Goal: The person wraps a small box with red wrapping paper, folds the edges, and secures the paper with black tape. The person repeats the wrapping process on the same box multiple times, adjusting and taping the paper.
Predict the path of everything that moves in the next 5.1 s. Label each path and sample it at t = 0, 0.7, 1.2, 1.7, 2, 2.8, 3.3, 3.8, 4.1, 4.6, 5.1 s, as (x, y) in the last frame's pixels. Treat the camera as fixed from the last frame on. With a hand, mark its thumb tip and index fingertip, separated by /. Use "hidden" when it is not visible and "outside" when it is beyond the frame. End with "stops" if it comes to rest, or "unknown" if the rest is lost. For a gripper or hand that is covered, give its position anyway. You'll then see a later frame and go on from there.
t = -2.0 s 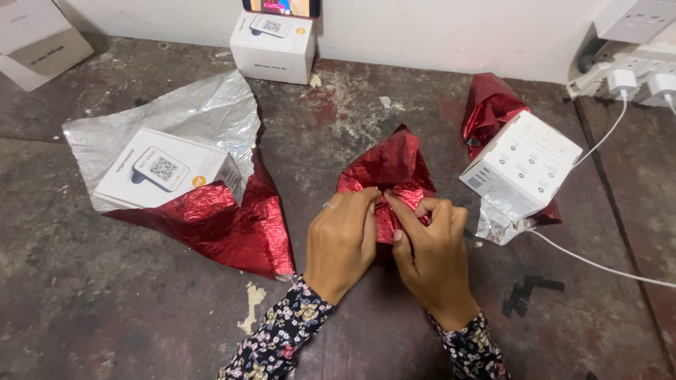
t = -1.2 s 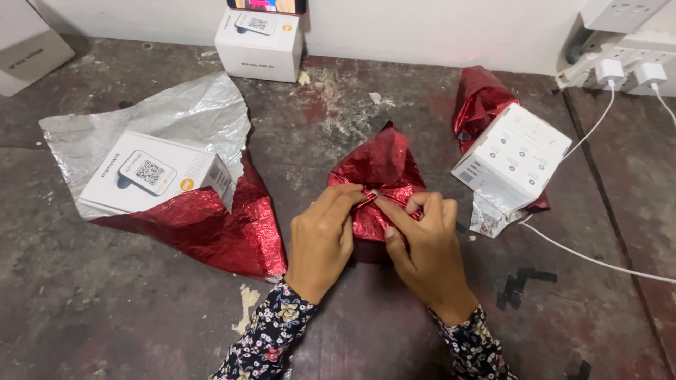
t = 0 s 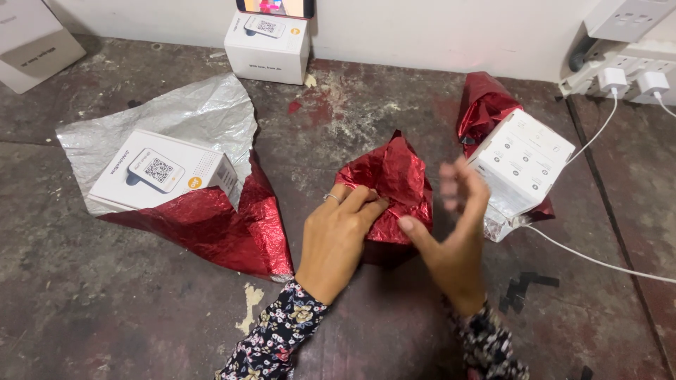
left hand: (368, 218)/(382, 198) (370, 218)/(383, 199) (371, 217)/(384, 201) (363, 225)/(377, 211) (362, 227)/(374, 215) (376, 240)/(360, 222) (378, 239)/(378, 183) (374, 237)/(370, 189) (375, 239)/(375, 184) (374, 246)/(373, 193) (368, 190)/(368, 177)
right hand: (396, 221)/(449, 167) (390, 165)/(393, 127) (412, 177)/(396, 158) (407, 223)/(387, 195) (405, 227)/(389, 200) (401, 233)/(383, 207) (394, 238)/(379, 210) (382, 257)/(409, 196) (405, 266)/(412, 175) (404, 244)/(409, 231) (422, 196)/(423, 187)

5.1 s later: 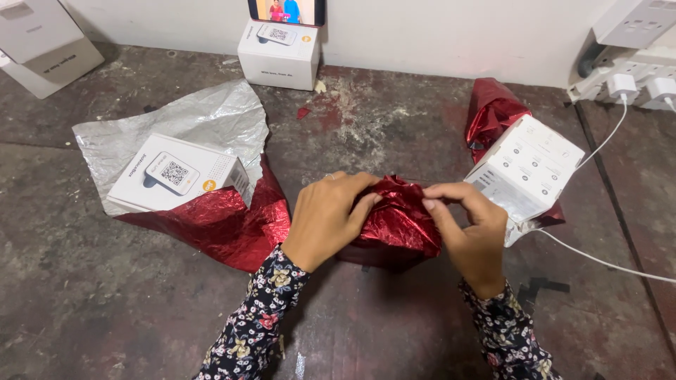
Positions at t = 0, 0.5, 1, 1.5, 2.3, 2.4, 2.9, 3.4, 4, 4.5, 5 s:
left hand: (377, 194)/(377, 181) (376, 203)/(380, 184) (387, 218)/(382, 180) (372, 200)/(377, 178) (371, 206)/(377, 177) (380, 213)/(371, 171) (363, 192)/(359, 183) (362, 189)/(362, 179) (352, 187)/(358, 179) (374, 201)/(366, 195) (389, 219)/(381, 202)
right hand: (430, 200)/(431, 191) (412, 213)/(407, 204) (431, 230)/(434, 211) (444, 207)/(451, 187) (394, 203)/(399, 148) (398, 194)/(408, 143) (420, 172)/(423, 143) (415, 177)/(440, 131) (399, 180)/(405, 154) (394, 180)/(399, 166) (398, 179)/(397, 163)

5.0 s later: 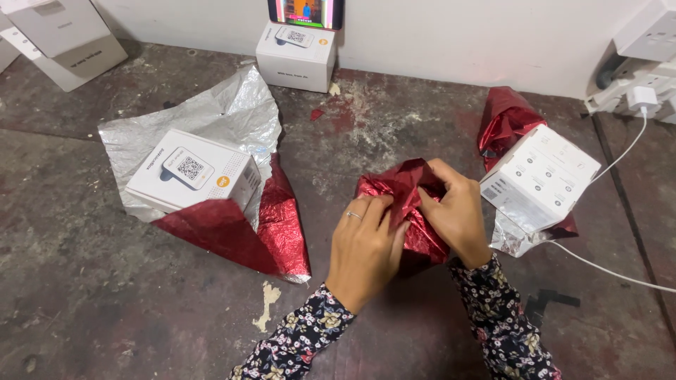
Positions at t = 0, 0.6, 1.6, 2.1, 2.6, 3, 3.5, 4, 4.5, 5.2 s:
left hand: (404, 224)/(397, 206) (401, 224)/(401, 207) (402, 221)/(403, 199) (402, 223)/(402, 204) (403, 224)/(403, 202) (402, 225)/(405, 203) (405, 223)/(405, 204) (407, 231)/(400, 208) (400, 247)/(393, 220) (399, 246)/(383, 223)
right hand: (414, 185)/(413, 169) (416, 170)/(403, 158) (481, 157)/(460, 138) (423, 208)/(411, 190) (410, 194)/(430, 173) (406, 210)/(416, 186) (411, 193)/(434, 163) (416, 203)/(410, 186) (411, 217)/(406, 205) (408, 226)/(400, 214)

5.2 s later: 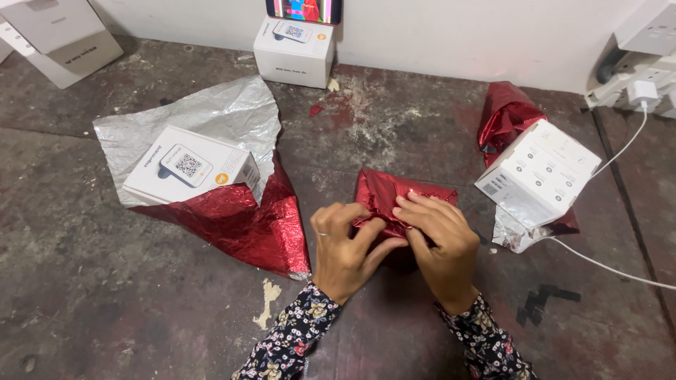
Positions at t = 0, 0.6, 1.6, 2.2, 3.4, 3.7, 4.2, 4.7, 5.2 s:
left hand: (400, 240)/(384, 217) (393, 241)/(391, 205) (397, 241)/(386, 210) (376, 249)/(383, 192) (384, 251)/(391, 206) (383, 252)/(392, 206) (385, 252)/(394, 207) (385, 249)/(393, 220) (386, 242)/(397, 224)
right hand: (409, 220)/(400, 208) (403, 261)/(393, 234) (399, 250)/(397, 207) unknown

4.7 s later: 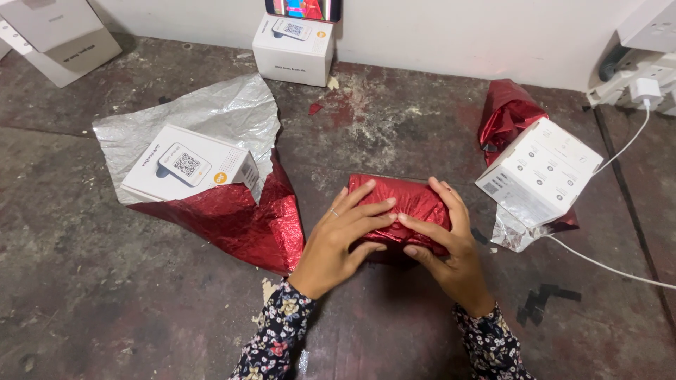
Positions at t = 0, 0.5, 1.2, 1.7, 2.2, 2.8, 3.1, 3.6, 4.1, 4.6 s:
left hand: (383, 247)/(391, 218) (384, 240)/(395, 222) (388, 243)/(400, 223) (393, 241)/(399, 222) (401, 243)/(407, 220) (409, 246)/(411, 230) (409, 244)/(411, 231) (407, 249)/(407, 239) (400, 249)/(401, 197) (395, 247)/(396, 206)
right hand: (403, 249)/(404, 218) (404, 248)/(403, 218) (404, 248)/(405, 214) (403, 249)/(406, 211) (405, 247)/(407, 210) (405, 247)/(408, 211) (405, 247)/(408, 211) (405, 245)/(407, 210) (404, 249)/(405, 217) (400, 259)/(418, 204)

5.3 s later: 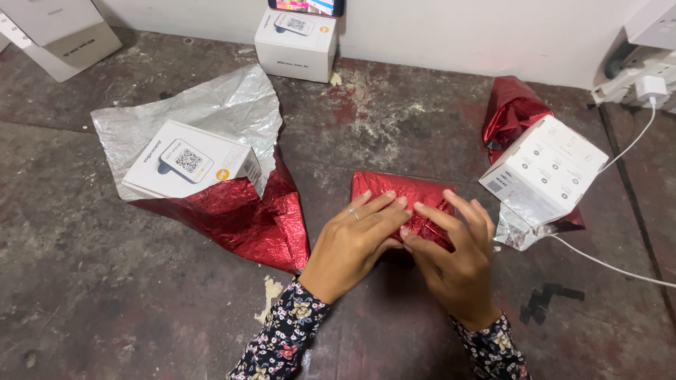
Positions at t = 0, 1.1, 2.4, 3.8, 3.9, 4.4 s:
left hand: (401, 244)/(407, 210) (401, 246)/(406, 216) (390, 264)/(371, 145) (388, 243)/(394, 204) (389, 243)/(396, 206) (391, 242)/(398, 214)
right hand: (408, 243)/(409, 237) (412, 256)/(433, 184) (411, 247)/(410, 205) (412, 248)/(410, 206) (412, 248)/(410, 206) (414, 246)/(407, 219)

